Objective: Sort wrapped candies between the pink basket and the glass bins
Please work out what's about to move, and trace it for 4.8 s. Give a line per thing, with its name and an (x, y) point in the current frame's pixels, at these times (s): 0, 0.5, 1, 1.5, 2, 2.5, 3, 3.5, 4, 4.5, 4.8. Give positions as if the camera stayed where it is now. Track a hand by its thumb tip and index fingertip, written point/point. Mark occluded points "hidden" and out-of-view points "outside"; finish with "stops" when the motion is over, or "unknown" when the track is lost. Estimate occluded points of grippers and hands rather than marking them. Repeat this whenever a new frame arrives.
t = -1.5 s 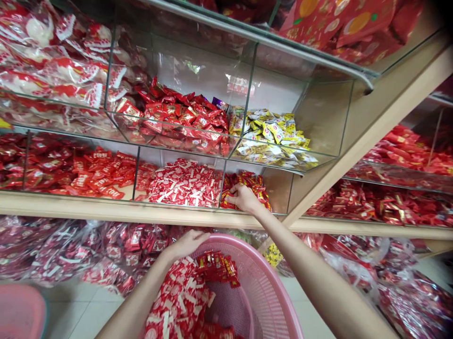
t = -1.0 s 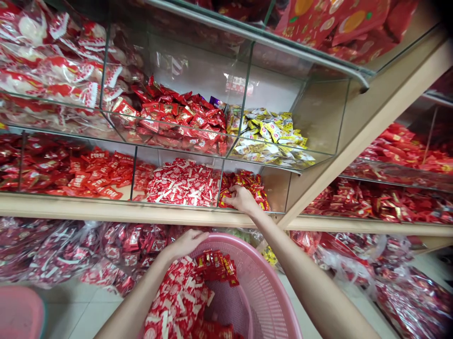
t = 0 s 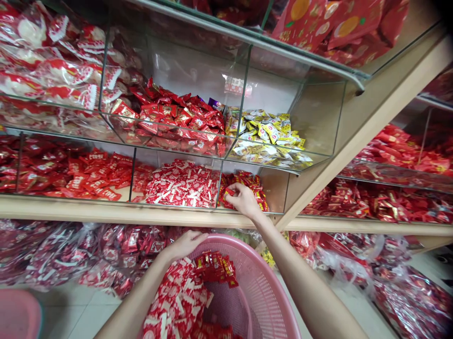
red and yellow wrapped candy: (231, 192) (244, 184) (228, 237) (222, 254) (225, 258) (225, 259) hidden hidden hidden hidden hidden
right hand: (227, 195)/(228, 191) (244, 182)/(244, 179) (231, 238)/(234, 228) (220, 259)/(221, 246) (228, 265)/(227, 252) (229, 262)/(228, 258) (227, 260)/(225, 265) (226, 256)/(224, 260) (243, 210)/(241, 212) (239, 201)/(244, 198) (241, 200)/(244, 200)

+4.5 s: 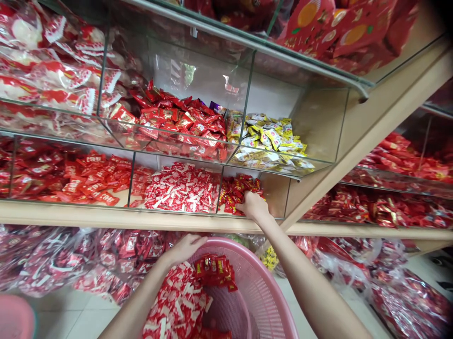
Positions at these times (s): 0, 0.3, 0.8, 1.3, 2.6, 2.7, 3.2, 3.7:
red and yellow wrapped candy: hidden hidden hidden hidden (234, 222) (225, 240) (215, 256) (212, 259)
right hand: (239, 206)/(244, 202) (242, 205)/(245, 205) (239, 203)/(238, 202) (233, 209)/(237, 202) (231, 225)/(243, 225) (223, 246)/(234, 246) (219, 260)/(218, 254) (217, 263)/(217, 260)

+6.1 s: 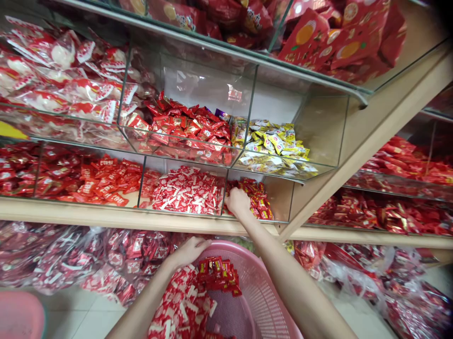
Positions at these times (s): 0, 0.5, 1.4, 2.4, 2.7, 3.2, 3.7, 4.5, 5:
pink plastic basket: (224, 300) (224, 299) (224, 301) (224, 300) (223, 302) (225, 302) (224, 304) (221, 312) (220, 315)

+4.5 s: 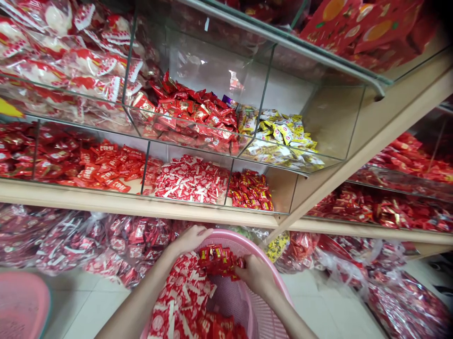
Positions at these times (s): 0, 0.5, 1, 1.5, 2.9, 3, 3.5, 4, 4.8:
red and yellow wrapped candy: (240, 264) (237, 258) (239, 257) (236, 253) (233, 254) (232, 254) hidden hidden hidden
right hand: (239, 266)/(243, 271) (235, 260)/(239, 264) (239, 262)/(240, 265) (236, 257)/(237, 260) (230, 256)/(234, 254) (229, 257)/(234, 248) (225, 249)/(231, 239) (226, 259)/(226, 254) (236, 192)/(242, 192)

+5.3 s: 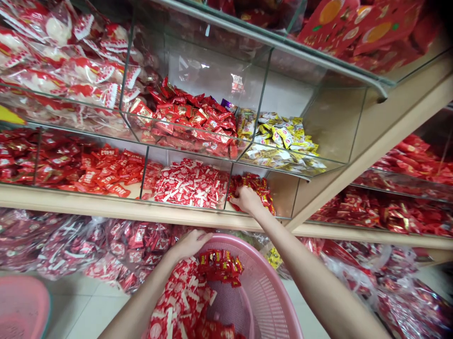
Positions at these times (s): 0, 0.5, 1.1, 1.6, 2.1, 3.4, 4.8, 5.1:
pink plastic basket: (224, 297) (225, 298) (224, 301) (223, 301) (221, 303) stops
red and yellow wrapped candies: hidden hidden hidden (241, 186) (235, 254) hidden hidden hidden
right hand: (232, 201)/(236, 198) (234, 208)/(241, 200) (231, 208)/(236, 203) (236, 187)/(241, 190) (232, 255)/(239, 263) unknown

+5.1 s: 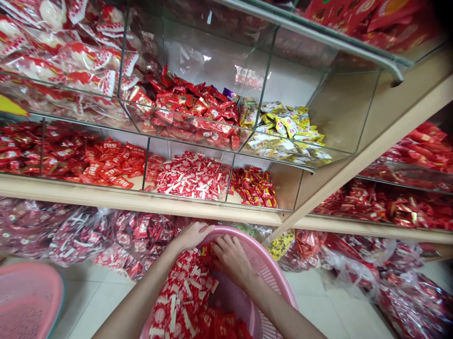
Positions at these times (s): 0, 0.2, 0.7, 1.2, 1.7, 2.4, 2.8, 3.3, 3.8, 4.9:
pink plastic basket: (221, 292) (220, 292) (220, 293) (221, 293) (221, 292) (225, 287) (226, 278) (224, 276) (224, 270) (224, 267)
right hand: (215, 257)/(214, 251) (216, 255)/(215, 252) (214, 262)/(214, 255) (219, 262)/(214, 256) (215, 252)/(212, 251) (252, 185)/(250, 185) (244, 183)/(247, 165) (244, 183)/(246, 167) (243, 182)/(243, 174) (258, 175)/(263, 164)

